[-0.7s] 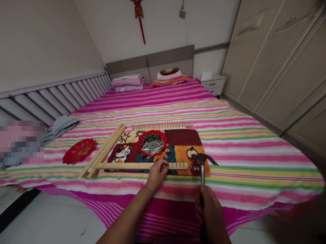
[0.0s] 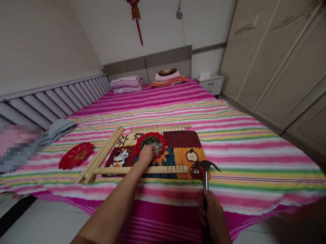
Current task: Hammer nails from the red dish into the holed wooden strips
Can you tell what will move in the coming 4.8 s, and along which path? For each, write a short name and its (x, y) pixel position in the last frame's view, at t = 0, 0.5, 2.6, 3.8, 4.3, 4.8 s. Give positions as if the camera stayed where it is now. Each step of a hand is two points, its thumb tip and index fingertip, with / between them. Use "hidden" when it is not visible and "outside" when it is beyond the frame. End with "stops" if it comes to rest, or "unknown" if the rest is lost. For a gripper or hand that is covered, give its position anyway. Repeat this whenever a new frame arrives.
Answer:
small metal nail: hidden (152, 149) (163, 167) hidden hidden hidden
left hand: (154, 153)/(156, 154) (154, 151)/(153, 149) (163, 167)/(164, 168) (155, 149)/(154, 151) (154, 151)/(153, 152) (150, 152)/(149, 153)

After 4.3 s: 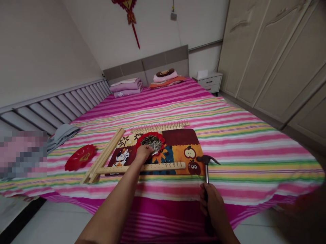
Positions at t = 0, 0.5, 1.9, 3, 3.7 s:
small metal nail: hidden (148, 150) (161, 164) (163, 165) hidden
left hand: (154, 150)/(153, 151) (149, 151)/(148, 152) (163, 164)/(161, 165) (162, 167)/(163, 167) (157, 150)/(157, 151)

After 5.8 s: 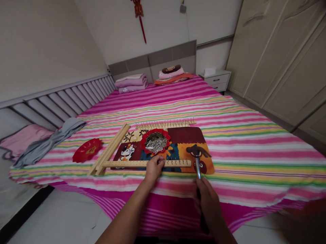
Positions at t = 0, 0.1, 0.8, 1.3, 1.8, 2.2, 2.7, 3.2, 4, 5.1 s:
claw hammer with black handle: (198, 170) (210, 171) (214, 173) (214, 174) (214, 174) (214, 174) (208, 175) (209, 173) (211, 169) (212, 171)
small metal nail: hidden hidden hidden (159, 153) (163, 161) (163, 162) (163, 163) (164, 162) hidden hidden
left hand: (164, 161)/(164, 162) (163, 162)/(163, 160) (156, 149)/(157, 150) (162, 153)/(159, 154) (166, 161)/(162, 162) (164, 162)/(163, 163) (163, 164)/(163, 165) (163, 164)/(164, 165) (155, 147)/(155, 147) (153, 145)/(152, 143)
right hand: (197, 180)/(194, 186) (207, 178)/(204, 185) (210, 177)/(208, 183) (211, 178)/(208, 183) (211, 177)/(209, 183) (211, 177)/(209, 183) (204, 181)/(203, 188) unknown

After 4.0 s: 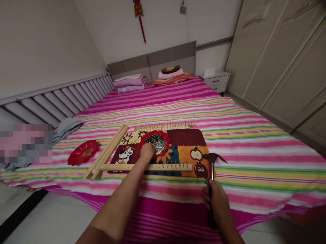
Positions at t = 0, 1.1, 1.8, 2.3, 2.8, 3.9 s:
claw hammer with black handle: (212, 174) (214, 175) (215, 176) (214, 176) (183, 176) (210, 175)
small metal nail: hidden (152, 146) (157, 163) (159, 164) (158, 164) hidden
left hand: (154, 149)/(154, 149) (153, 148)/(151, 145) (160, 162)/(158, 161) (160, 162)/(158, 163) (159, 163)/(159, 165) (153, 144)/(153, 145)
right hand: (210, 177)/(208, 183) (211, 179)/(209, 184) (211, 179)/(210, 184) (211, 179)/(210, 184) (183, 187)/(184, 195) (208, 180)/(206, 188)

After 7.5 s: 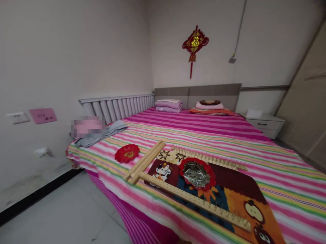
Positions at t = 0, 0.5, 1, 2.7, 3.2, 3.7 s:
holed wooden strip partly studded with nails: (186, 196) (188, 197) (190, 196) (202, 191) stops
small metal nail: hidden hidden hidden (196, 172) (206, 181) (218, 199)

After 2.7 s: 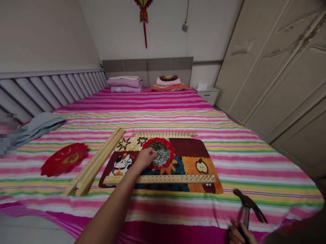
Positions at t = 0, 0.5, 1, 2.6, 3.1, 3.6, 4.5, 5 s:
claw hammer with black handle: hidden (246, 218) (245, 219) hidden hidden (238, 224) (238, 227) (218, 205)
small metal nail: (157, 154) (164, 162) (177, 172) hidden hidden hidden hidden hidden
small metal nail: hidden hidden hidden hidden (160, 156) (166, 160) (177, 175) (179, 177)
left hand: (156, 155)/(156, 156) (162, 166)/(163, 162) (176, 172)/(179, 169) (161, 158)/(164, 158) (160, 158)/(161, 159) (165, 162)/(166, 159) (177, 176)/(177, 176) (178, 179)/(179, 181)

